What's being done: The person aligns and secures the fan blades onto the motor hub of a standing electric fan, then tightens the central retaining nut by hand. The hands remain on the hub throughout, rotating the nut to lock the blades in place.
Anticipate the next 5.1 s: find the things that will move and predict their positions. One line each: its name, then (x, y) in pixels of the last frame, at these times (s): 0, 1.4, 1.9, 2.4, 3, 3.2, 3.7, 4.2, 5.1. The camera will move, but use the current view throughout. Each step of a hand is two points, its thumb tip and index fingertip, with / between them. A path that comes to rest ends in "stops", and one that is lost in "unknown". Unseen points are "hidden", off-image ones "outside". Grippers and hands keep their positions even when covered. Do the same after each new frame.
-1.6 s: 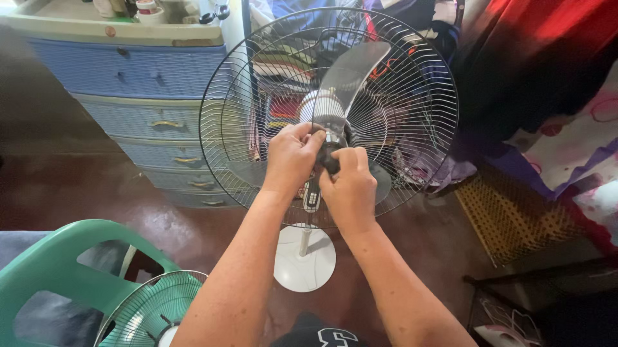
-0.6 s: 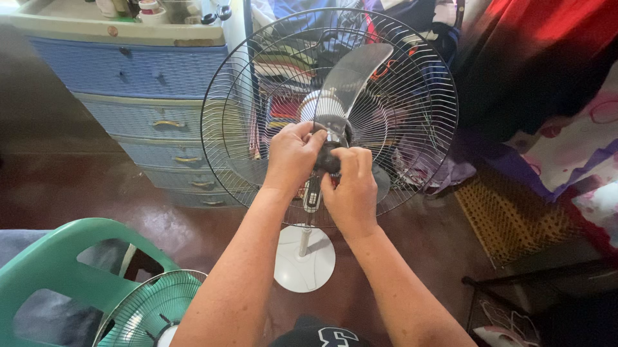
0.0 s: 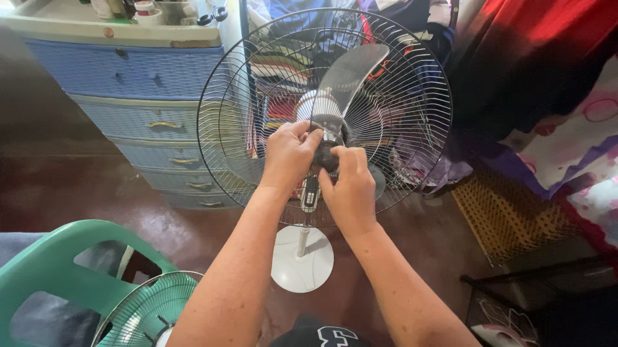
left hand: (320, 132)/(314, 136) (320, 132)/(317, 131) (320, 133)/(318, 133) (319, 133)/(318, 136) (319, 133)/(317, 134) (319, 133)/(318, 133) (314, 135)/(315, 129) (321, 166)/(313, 162) (329, 163)/(320, 154)
right hand: (323, 172)/(334, 151) (320, 174)/(337, 153) (322, 171)/(328, 150) (324, 171)/(326, 154) (322, 169)/(325, 153) (319, 170)/(335, 151) (322, 137)/(331, 119) (331, 130)/(329, 128) (329, 129)/(327, 130)

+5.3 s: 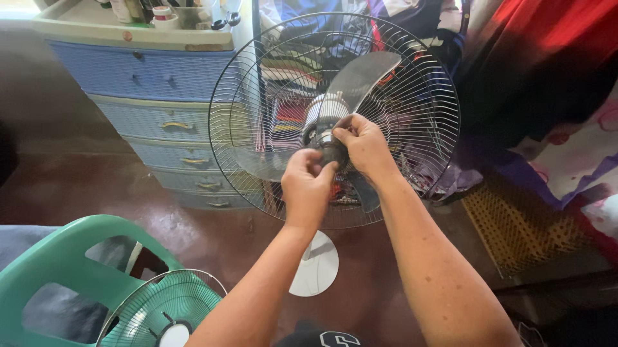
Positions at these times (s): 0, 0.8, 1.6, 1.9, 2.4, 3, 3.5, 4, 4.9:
left hand: (334, 165)/(321, 157) (335, 166)/(324, 151) (337, 167)/(329, 147) (337, 166)/(327, 154) (339, 169)/(328, 153) (333, 163)/(324, 155) (338, 175)/(329, 153) (339, 172)/(334, 153) (340, 170)/(327, 152)

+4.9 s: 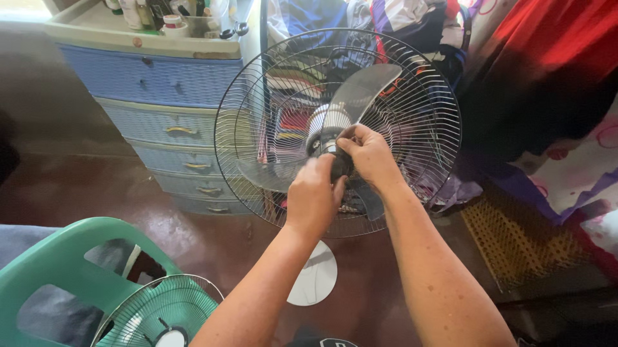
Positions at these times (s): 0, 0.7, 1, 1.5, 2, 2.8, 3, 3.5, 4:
left hand: (344, 179)/(332, 161) (328, 162)/(338, 182) (322, 163)/(339, 182) (333, 168)/(323, 166) (341, 175)/(331, 161) (339, 178)/(331, 165) (349, 178)/(324, 163) (346, 175)/(323, 165) (346, 173)/(328, 165)

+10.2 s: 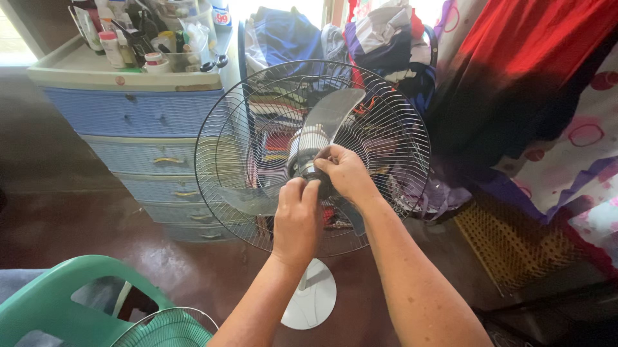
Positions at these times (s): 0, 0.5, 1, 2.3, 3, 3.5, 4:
left hand: (316, 200)/(316, 178) (322, 206)/(311, 180) (324, 205)/(311, 181) (320, 202)/(315, 181) (322, 187)/(305, 166) (304, 166)/(284, 159) (295, 166)/(291, 169)
right hand: (317, 161)/(314, 161) (317, 162)/(315, 162) (317, 164)/(315, 164) (317, 162)/(315, 162) (317, 163)/(315, 163) (326, 186)/(333, 178) (309, 196)/(323, 183)

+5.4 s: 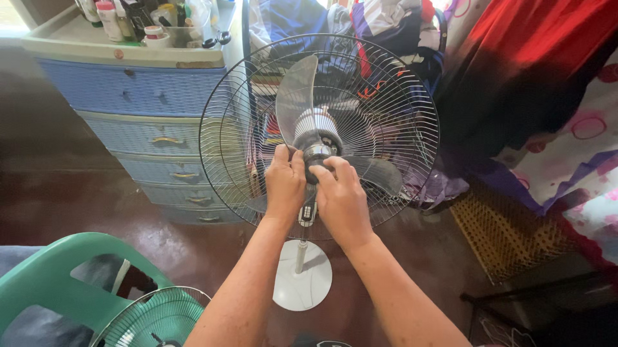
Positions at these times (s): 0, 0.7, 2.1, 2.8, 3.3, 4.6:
right hand: (319, 184)/(315, 167) (316, 188)/(329, 166) (317, 188)/(330, 166) (319, 186)/(319, 165) (316, 188)/(328, 164) (313, 187)/(330, 162)

